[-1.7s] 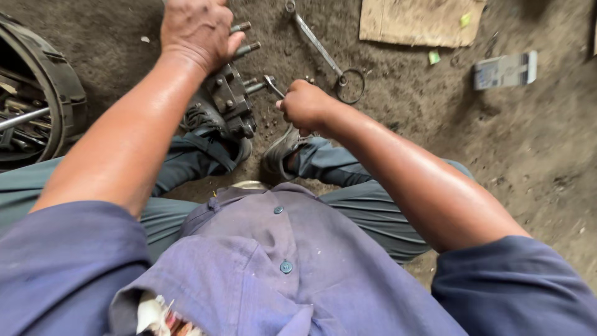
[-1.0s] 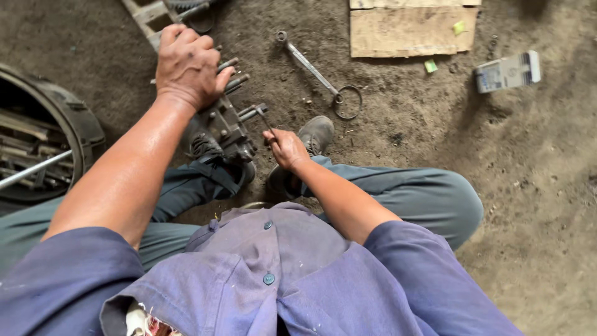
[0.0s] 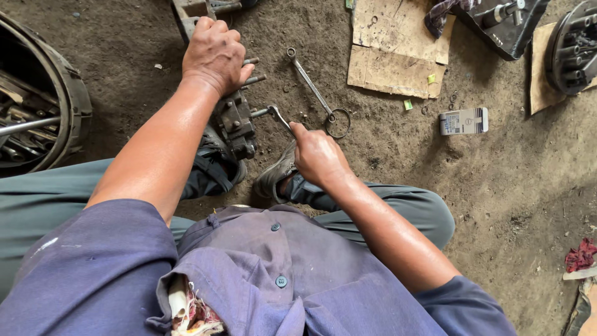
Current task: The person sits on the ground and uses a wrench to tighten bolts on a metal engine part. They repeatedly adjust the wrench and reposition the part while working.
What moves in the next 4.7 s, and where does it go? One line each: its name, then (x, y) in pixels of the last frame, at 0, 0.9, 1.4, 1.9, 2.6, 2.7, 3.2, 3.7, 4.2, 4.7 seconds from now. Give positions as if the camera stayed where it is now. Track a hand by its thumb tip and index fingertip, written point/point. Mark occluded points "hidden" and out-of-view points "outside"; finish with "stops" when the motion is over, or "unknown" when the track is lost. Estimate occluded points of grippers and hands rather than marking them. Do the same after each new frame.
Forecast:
steel open-end wrench: (285, 124) (277, 131) (272, 123) (295, 130) (289, 97) (286, 96) (283, 114) (274, 126) (271, 125) (294, 97)
metal cylinder head with studs: (215, 70) (219, 77) (213, 61) (215, 56) (216, 67) (217, 67) (224, 81) (220, 78) (186, 66) (204, 61)
left hand: (250, 67)/(226, 53) (253, 70)/(231, 62) (250, 68)/(234, 57) (252, 52)/(228, 43) (241, 46)/(234, 61) (241, 49)/(232, 64) (256, 61)/(239, 58) (255, 62)/(238, 57) (221, 55)/(200, 53) (237, 46)/(210, 51)
right hand: (300, 140)/(295, 124) (261, 144)/(277, 145) (260, 110)/(263, 110) (293, 140)/(295, 136) (306, 98)/(308, 101) (304, 102)/(308, 108) (288, 125)/(297, 130) (263, 128)/(269, 129) (274, 130)/(271, 126) (306, 109)/(304, 99)

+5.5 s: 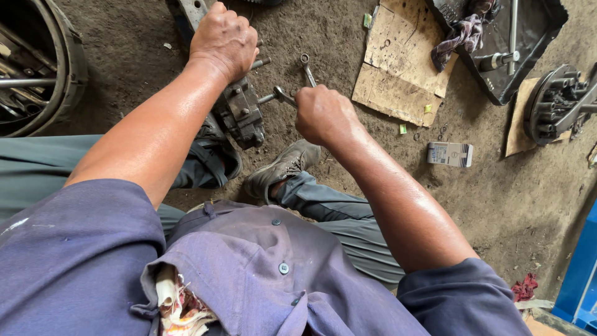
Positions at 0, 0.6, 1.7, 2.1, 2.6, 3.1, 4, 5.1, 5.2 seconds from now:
steel open-end wrench: (290, 101) (275, 109) (304, 136) (297, 109) (292, 102) (283, 118) (273, 112) (294, 100) (294, 100)
metal cylinder head with studs: (218, 62) (215, 56) (217, 45) (223, 59) (223, 59) (222, 66) (218, 52) (222, 58) (222, 57)
right hand: (309, 113)/(311, 116) (280, 130)/(285, 134) (307, 146)/(306, 140) (309, 123)/(299, 104) (301, 117)/(303, 106) (279, 127)/(290, 126) (269, 112)/(269, 121) (311, 113)/(307, 113) (313, 116)/(309, 115)

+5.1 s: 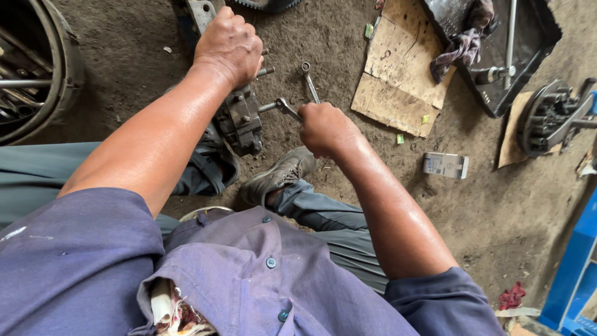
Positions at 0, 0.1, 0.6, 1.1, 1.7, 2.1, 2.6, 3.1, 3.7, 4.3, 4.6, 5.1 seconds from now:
steel open-end wrench: (293, 112) (293, 112) (285, 119) (259, 133) (271, 123) (304, 126) (292, 117) (274, 113) (264, 129) (292, 135) (308, 133) (293, 123)
metal cylinder head with studs: (222, 67) (222, 66) (222, 72) (205, 74) (194, 57) (219, 59) (217, 60) (203, 46) (202, 60) (213, 59) (222, 63) (222, 67)
left hand: (257, 56)/(237, 54) (258, 57)/(233, 54) (258, 65)/(237, 55) (234, 72)/(225, 63) (230, 62)/(214, 56) (255, 54)/(234, 47) (256, 55)/(233, 49) (254, 58)/(238, 44) (245, 65)/(229, 62) (253, 63)/(234, 56) (259, 60)/(239, 54) (260, 60)/(241, 56)
right hand: (310, 126)/(305, 125) (312, 129)/(307, 128) (285, 130)/(297, 133) (256, 137)/(260, 136) (276, 137)/(276, 134) (312, 142)/(309, 122) (309, 133)/(298, 121) (287, 134)/(294, 121) (260, 133)/(262, 132) (286, 144)/(293, 138) (310, 153)/(312, 128) (306, 139)/(300, 124)

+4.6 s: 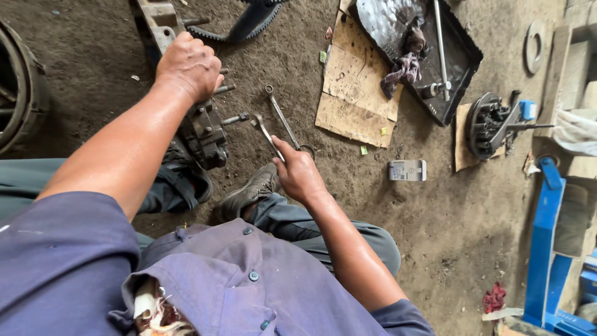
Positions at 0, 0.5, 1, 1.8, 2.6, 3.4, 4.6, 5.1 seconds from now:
steel open-end wrench: (271, 141) (257, 133) (255, 136) (248, 129) (226, 119) hidden (249, 115) (247, 116)
metal cylinder head with studs: (185, 84) (185, 88) (181, 86) (179, 83) (172, 84) (177, 69) (181, 77) (182, 79)
left hand: (221, 80)/(201, 76) (221, 80)/(203, 78) (219, 82)/(200, 77) (218, 82)/(199, 78) (214, 83)/(194, 74) (205, 97)/(197, 93) (216, 77)/(210, 55) (216, 77)/(209, 62)
right hand: (274, 159)/(275, 136) (270, 146)/(263, 134) (262, 150)/(259, 137) (258, 141)/(260, 144) (227, 149)/(227, 147) (222, 131)/(229, 128) (248, 121)/(257, 128) (245, 122)/(252, 129)

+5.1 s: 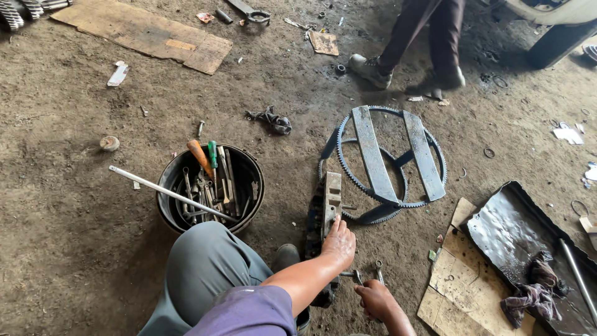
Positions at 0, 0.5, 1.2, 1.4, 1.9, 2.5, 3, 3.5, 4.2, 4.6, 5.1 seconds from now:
steel open-end wrench: (360, 282) (358, 280) (355, 277) (356, 280) (356, 298) (345, 295) (347, 317) (385, 299) (370, 285) (363, 280) (360, 289)
left hand: (348, 244)/(346, 233) (348, 242)/(345, 233) (347, 243)/(346, 231) (345, 247)/(345, 233) (346, 251)/(348, 235) (344, 255)/(348, 242) (350, 266)/(346, 236) (351, 284)/(356, 233) stops
right hand: (357, 286)/(360, 295) (355, 286)/(361, 295) (348, 279)/(357, 279) (356, 288)/(362, 287) (352, 311)/(358, 298) (343, 295)/(343, 296) (340, 322)/(342, 329) (389, 312)/(390, 297) (387, 294)/(374, 285) (376, 292)/(369, 292) (359, 295)/(359, 301)

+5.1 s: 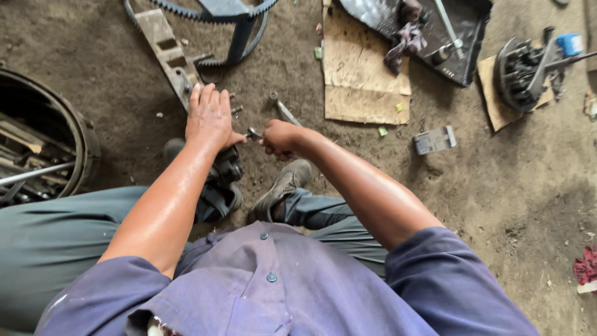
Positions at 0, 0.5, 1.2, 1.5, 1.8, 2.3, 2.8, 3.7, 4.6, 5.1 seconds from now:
steel open-end wrench: (258, 137) (256, 149) (263, 148) (270, 143) (269, 150) (304, 134) (266, 141) (243, 140) (261, 161) (251, 152)
metal cylinder head with studs: (196, 101) (199, 114) (190, 116) (189, 116) (191, 120) (189, 107) (194, 110) (189, 112) (184, 114) (187, 125)
left hand: (247, 142)/(221, 87) (247, 141)/(218, 83) (233, 138)/(203, 86) (233, 139)/(202, 85) (236, 139)/(211, 85) (245, 140)/(215, 84) (250, 143)/(214, 93) (245, 142)/(213, 91) (212, 127)/(212, 99) (211, 123)/(204, 95)
right hand: (260, 144)/(264, 148) (253, 154)/(254, 155) (253, 154)/(255, 160) (260, 151)/(259, 162) (263, 156)/(270, 154) (309, 145)/(311, 130) (281, 147)/(272, 142) (247, 129)/(252, 120) (267, 176)/(272, 178) (249, 153)/(257, 151)

